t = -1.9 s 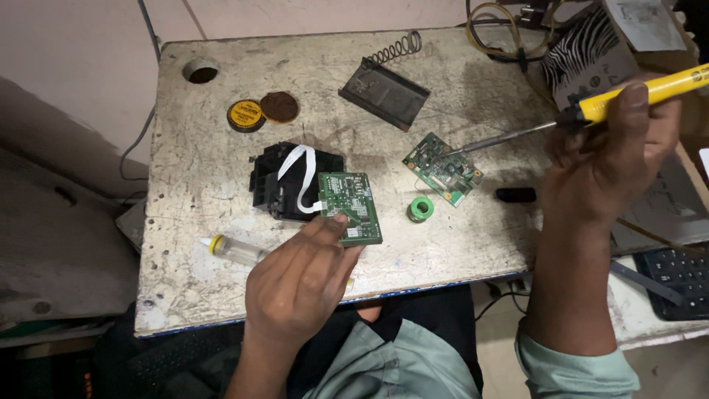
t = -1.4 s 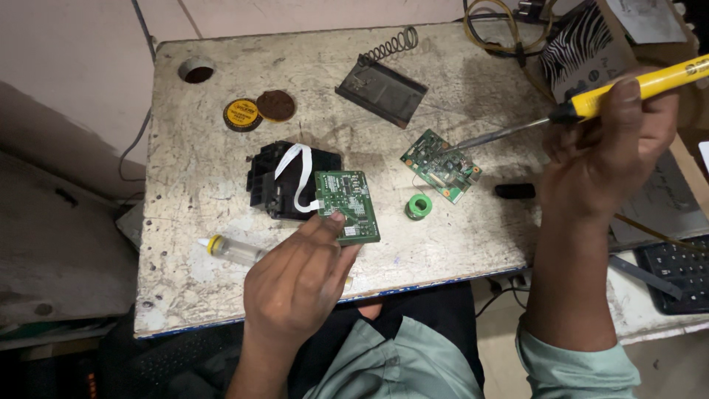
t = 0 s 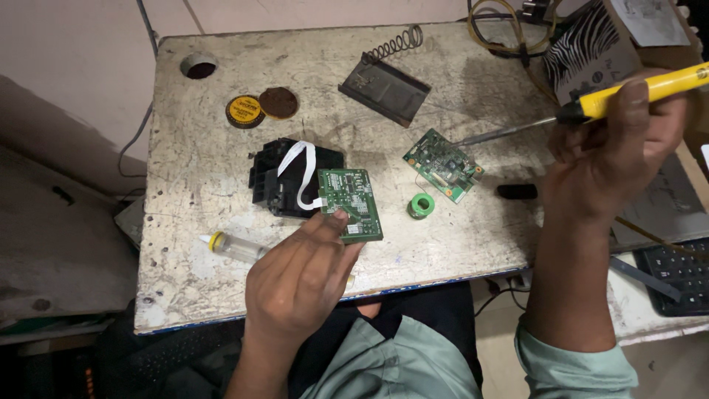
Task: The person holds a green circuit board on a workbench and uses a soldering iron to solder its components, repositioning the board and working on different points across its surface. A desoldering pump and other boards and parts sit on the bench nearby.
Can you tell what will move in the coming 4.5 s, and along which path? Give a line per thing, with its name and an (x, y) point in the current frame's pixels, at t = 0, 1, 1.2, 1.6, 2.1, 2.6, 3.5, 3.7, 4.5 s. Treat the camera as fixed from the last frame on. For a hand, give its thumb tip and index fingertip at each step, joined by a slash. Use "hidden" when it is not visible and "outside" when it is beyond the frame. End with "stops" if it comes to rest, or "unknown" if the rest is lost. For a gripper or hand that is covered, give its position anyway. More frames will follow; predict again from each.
green circuit board with white ribbon cable: (350, 204) (350, 205) (350, 205) (350, 204) (350, 204) (350, 205) (350, 205) (349, 203) (362, 224)
yellow-handled soldering iron: (576, 112) (574, 112) (572, 113) (575, 112) (573, 111) (571, 111) (569, 114) (590, 134) (560, 227)
left hand: (361, 238)/(333, 235) (361, 237)/(333, 236) (361, 237)/(333, 235) (360, 238)/(332, 235) (361, 238)/(333, 238) (361, 238)/(333, 238) (361, 239)/(333, 238) (359, 236)/(333, 237) (354, 286)/(333, 306)
right hand: (635, 95)/(627, 99) (633, 88)/(622, 101) (629, 87)/(618, 103) (634, 85)/(626, 100) (633, 85)/(616, 103) (631, 87)/(616, 103) (627, 88)/(613, 108) (651, 142)/(626, 132) (620, 230)/(581, 215)

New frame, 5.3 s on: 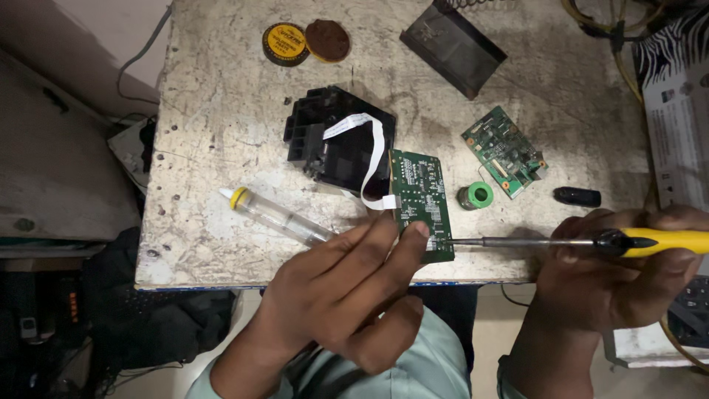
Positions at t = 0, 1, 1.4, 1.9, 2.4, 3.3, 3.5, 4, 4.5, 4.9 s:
green circuit board with white ribbon cable: (421, 205) (422, 202) (425, 206) (426, 209) (422, 212) (429, 217) (429, 217) (430, 218) (434, 218) (441, 222)
yellow-handled soldering iron: (616, 243) (650, 259) (641, 217) (660, 210) (650, 248) (617, 233) (619, 235) (616, 242) (618, 241) (625, 235)
left hand: (417, 274)/(394, 295) (415, 269)/(416, 301) (406, 270)/(412, 308) (415, 279)/(398, 298) (400, 287)/(380, 305) (397, 303)/(366, 316) (399, 294)/(369, 314) (402, 292)/(368, 309) (398, 283)/(373, 317) (398, 285)/(392, 323)
right hand: (685, 257)/(645, 237) outside/(687, 267) outside/(682, 230) outside/(674, 219) (703, 282)/(657, 247) (677, 248)/(653, 226) (681, 248)/(662, 225) (686, 253)/(665, 228) (692, 261)/(657, 233) outside/(666, 222)

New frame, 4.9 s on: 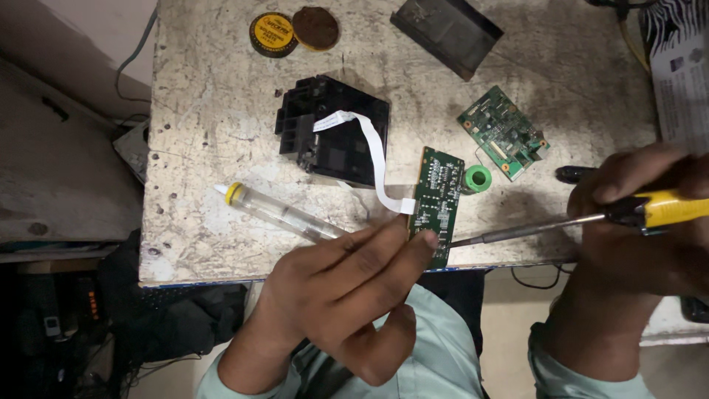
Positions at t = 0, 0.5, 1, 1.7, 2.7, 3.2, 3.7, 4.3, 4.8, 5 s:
yellow-handled soldering iron: (630, 213) (637, 195) (620, 166) (644, 161) (621, 175) (616, 168) (610, 164) (614, 164) (627, 172) (628, 176)
left hand: (395, 273)/(388, 311) (404, 275)/(401, 317) (403, 276)/(402, 327) (401, 279)/(399, 321) (391, 290)/(353, 310) (389, 266)/(386, 313) (391, 271)/(388, 314) (392, 266)/(390, 315) (391, 267)/(374, 311) (383, 274)/(356, 309)
right hand: outside/(674, 197) (705, 182)/(648, 178) (675, 129)/(649, 102) (667, 140)/(630, 184) (702, 176)/(653, 181) (693, 148)/(644, 173) (679, 156)/(635, 172) (683, 152)/(640, 165) (694, 154)/(651, 166) (703, 162)/(655, 172)

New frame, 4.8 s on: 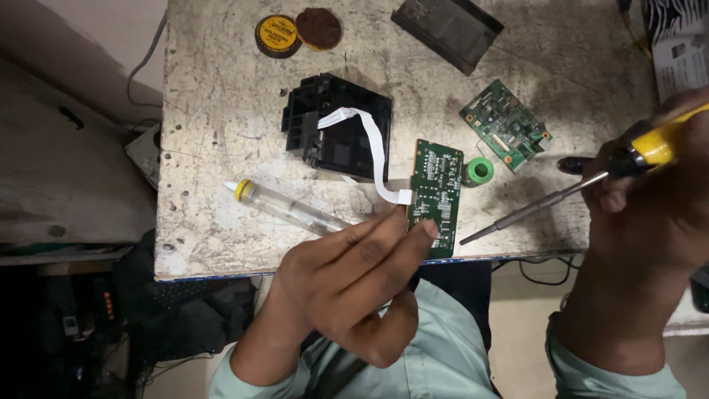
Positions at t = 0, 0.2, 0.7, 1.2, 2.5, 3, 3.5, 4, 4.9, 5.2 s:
yellow-handled soldering iron: (630, 161) (632, 165) (617, 161) (638, 184) (649, 248) (647, 251) (652, 250) (648, 251) (645, 251) (651, 248)
left hand: (396, 257)/(380, 299) (388, 264)/(363, 298) (389, 260)/(369, 298) (390, 262)/(364, 298) (402, 259)/(378, 285) (396, 262)/(376, 288) (400, 263)/(377, 292) (393, 261)/(374, 294) (391, 259)/(384, 295) (396, 257)/(390, 298)
right hand: (697, 140)/(654, 153) (706, 148)/(658, 159) (696, 140)/(646, 158) outside/(666, 168) outside/(677, 238) outside/(675, 243) outside/(679, 242) outside/(675, 242) outside/(676, 242) outside/(674, 237)

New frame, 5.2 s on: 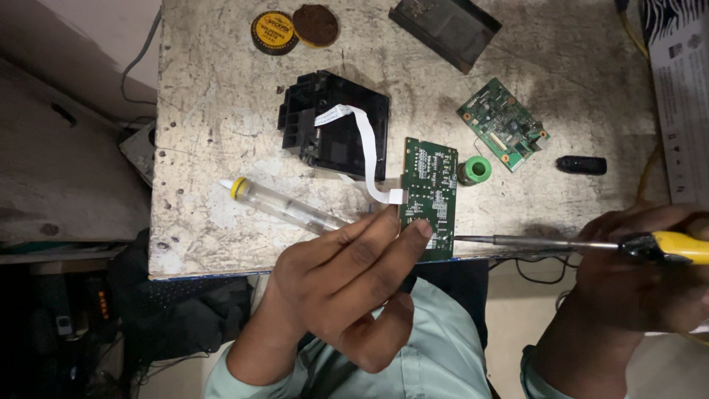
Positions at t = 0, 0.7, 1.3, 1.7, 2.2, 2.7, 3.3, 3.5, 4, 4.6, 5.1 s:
green circuit board with white ribbon cable: (428, 199) (430, 202) (429, 200) (417, 188) (414, 185) (483, 85) (476, 74) (481, 77) (482, 78) (476, 75) (477, 76)
yellow-handled soldering iron: (646, 247) (637, 242) (643, 250) (656, 205) (673, 176) (698, 84) (677, 96) (671, 93) (660, 92) stops
left hand: (392, 256)/(386, 297) (392, 259)/(388, 299) (392, 258)/(392, 298) (391, 251)/(367, 279) (386, 245)/(358, 273) (444, 153)/(448, 144) (451, 132)/(446, 135) (455, 143)/(449, 142) (458, 145)/(447, 140) (448, 142)/(441, 137) (454, 142)/(440, 139)
right hand: (705, 270)/(669, 236) (700, 272)/(663, 238) (701, 274)/(662, 241) (707, 248)/(697, 217) outside/(703, 205) outside outside outside outside outside outside

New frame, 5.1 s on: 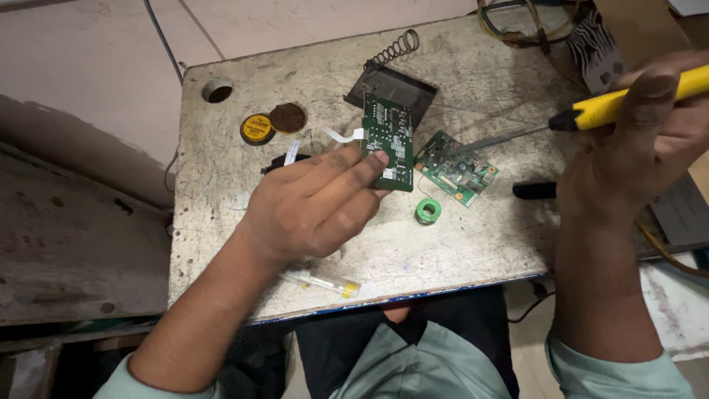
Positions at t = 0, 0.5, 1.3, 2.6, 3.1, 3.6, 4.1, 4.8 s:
green circuit board with white ribbon cable: (388, 141) (387, 140) (387, 140) (388, 141) (387, 141) (385, 139) (384, 138) (320, 96)
yellow-handled soldering iron: (569, 120) (572, 119) (568, 121) (569, 121) (562, 123) (553, 126) (552, 133) (613, 113)
left hand: (388, 192)/(366, 193) (388, 190)/(366, 190) (383, 189)/(363, 191) (384, 190)/(365, 192) (387, 189)/(365, 190) (379, 189)/(365, 189) (373, 187)/(367, 187) (344, 147)/(283, 133)
right hand: (651, 98)/(630, 101) (651, 99)/(624, 107) (655, 94)/(625, 109) (647, 89)/(622, 105) (642, 91)/(620, 106) (631, 96)/(615, 109) (617, 91)/(609, 100) (672, 138)/(648, 137)

